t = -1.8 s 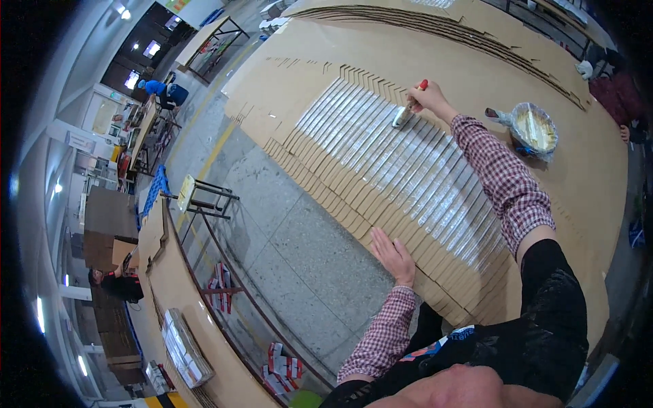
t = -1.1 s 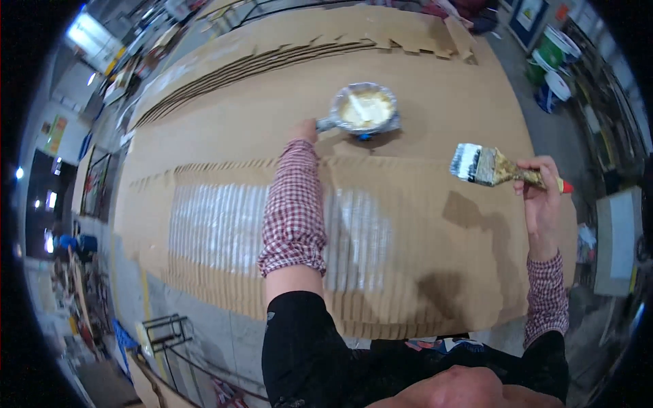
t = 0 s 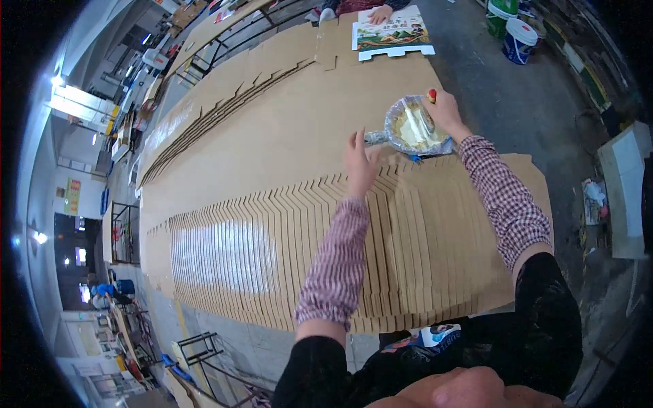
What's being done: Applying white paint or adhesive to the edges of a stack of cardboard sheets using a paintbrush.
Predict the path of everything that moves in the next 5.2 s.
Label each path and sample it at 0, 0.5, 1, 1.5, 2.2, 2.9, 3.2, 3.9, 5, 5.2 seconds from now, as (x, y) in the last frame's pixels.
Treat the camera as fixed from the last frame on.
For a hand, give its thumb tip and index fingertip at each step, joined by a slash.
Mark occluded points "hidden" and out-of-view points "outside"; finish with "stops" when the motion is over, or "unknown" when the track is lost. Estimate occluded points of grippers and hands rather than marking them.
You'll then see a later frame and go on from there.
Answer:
paintbrush with red-tipped handle: (431, 108) (444, 108) (493, 98) (346, 256) (350, 221) (313, 246) (432, 222) (414, 260) (375, 274) (370, 279)
left hand: (380, 153)/(366, 131) (288, 328)/(272, 330) (300, 307)/(287, 313) (317, 296)/(300, 304) stops
right hand: (423, 96)/(430, 98) (447, 87)/(448, 92) (502, 83)/(499, 83) (348, 249)/(350, 249) (347, 209)/(352, 209) (314, 239)/(321, 237) (426, 211)/(434, 211) (387, 249)/(400, 247) (369, 268)/(376, 265) (360, 273)/(368, 269)

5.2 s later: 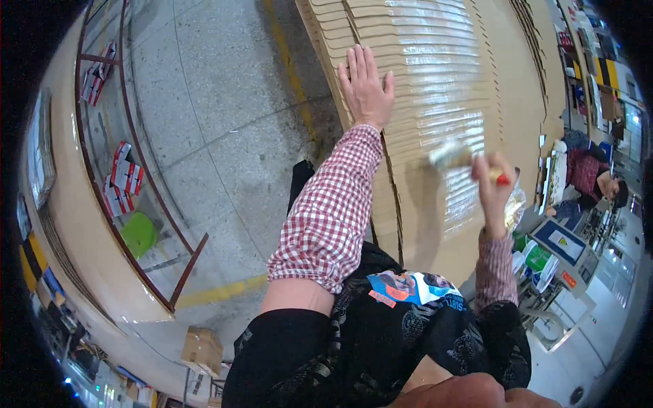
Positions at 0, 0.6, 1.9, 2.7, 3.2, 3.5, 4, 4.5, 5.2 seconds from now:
paintbrush with red-tipped handle: (464, 161) (469, 221) (451, 155) (476, 172) (487, 111) (510, 133) (499, 127) (493, 72) (507, 68)
left hand: (392, 73)/(367, 47) (386, 67)/(364, 43) (382, 68)/(357, 45) (378, 68)/(354, 46) (372, 69)/(348, 46) (373, 72)/(350, 49) unknown
right hand: (477, 154)/(478, 161) (482, 216)/(480, 220) (460, 160)/(462, 164) (485, 161)/(485, 167) (499, 109)/(495, 112) (526, 132)/(521, 138) (515, 117)/(510, 122) (508, 67)/(503, 70) (525, 64)/(519, 68)

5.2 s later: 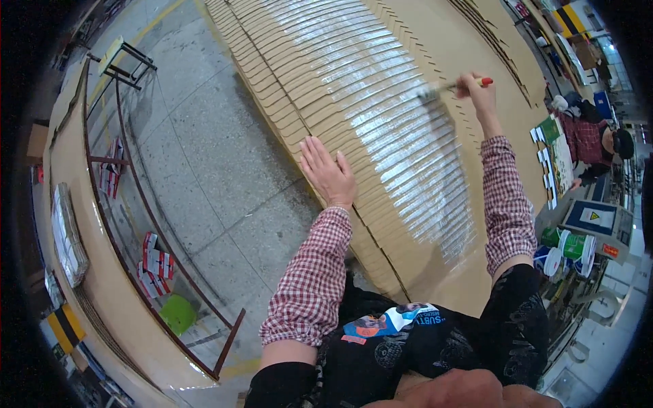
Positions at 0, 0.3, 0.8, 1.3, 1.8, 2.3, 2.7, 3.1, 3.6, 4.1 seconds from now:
paintbrush with red-tipped handle: (449, 88) (412, 72) (422, 54) (428, 55) (368, 91) (394, 121) (469, 220) (421, 209) (431, 231) (481, 231)
right hand: (464, 74)/(460, 82) (424, 66)/(422, 76) (430, 45)/(427, 51) (444, 45)/(439, 53) (374, 78)/(379, 83) (396, 114)/(406, 118) (477, 215)/(476, 222) (424, 212)/(427, 212) (441, 240)/(441, 240) (497, 242)/(494, 234)

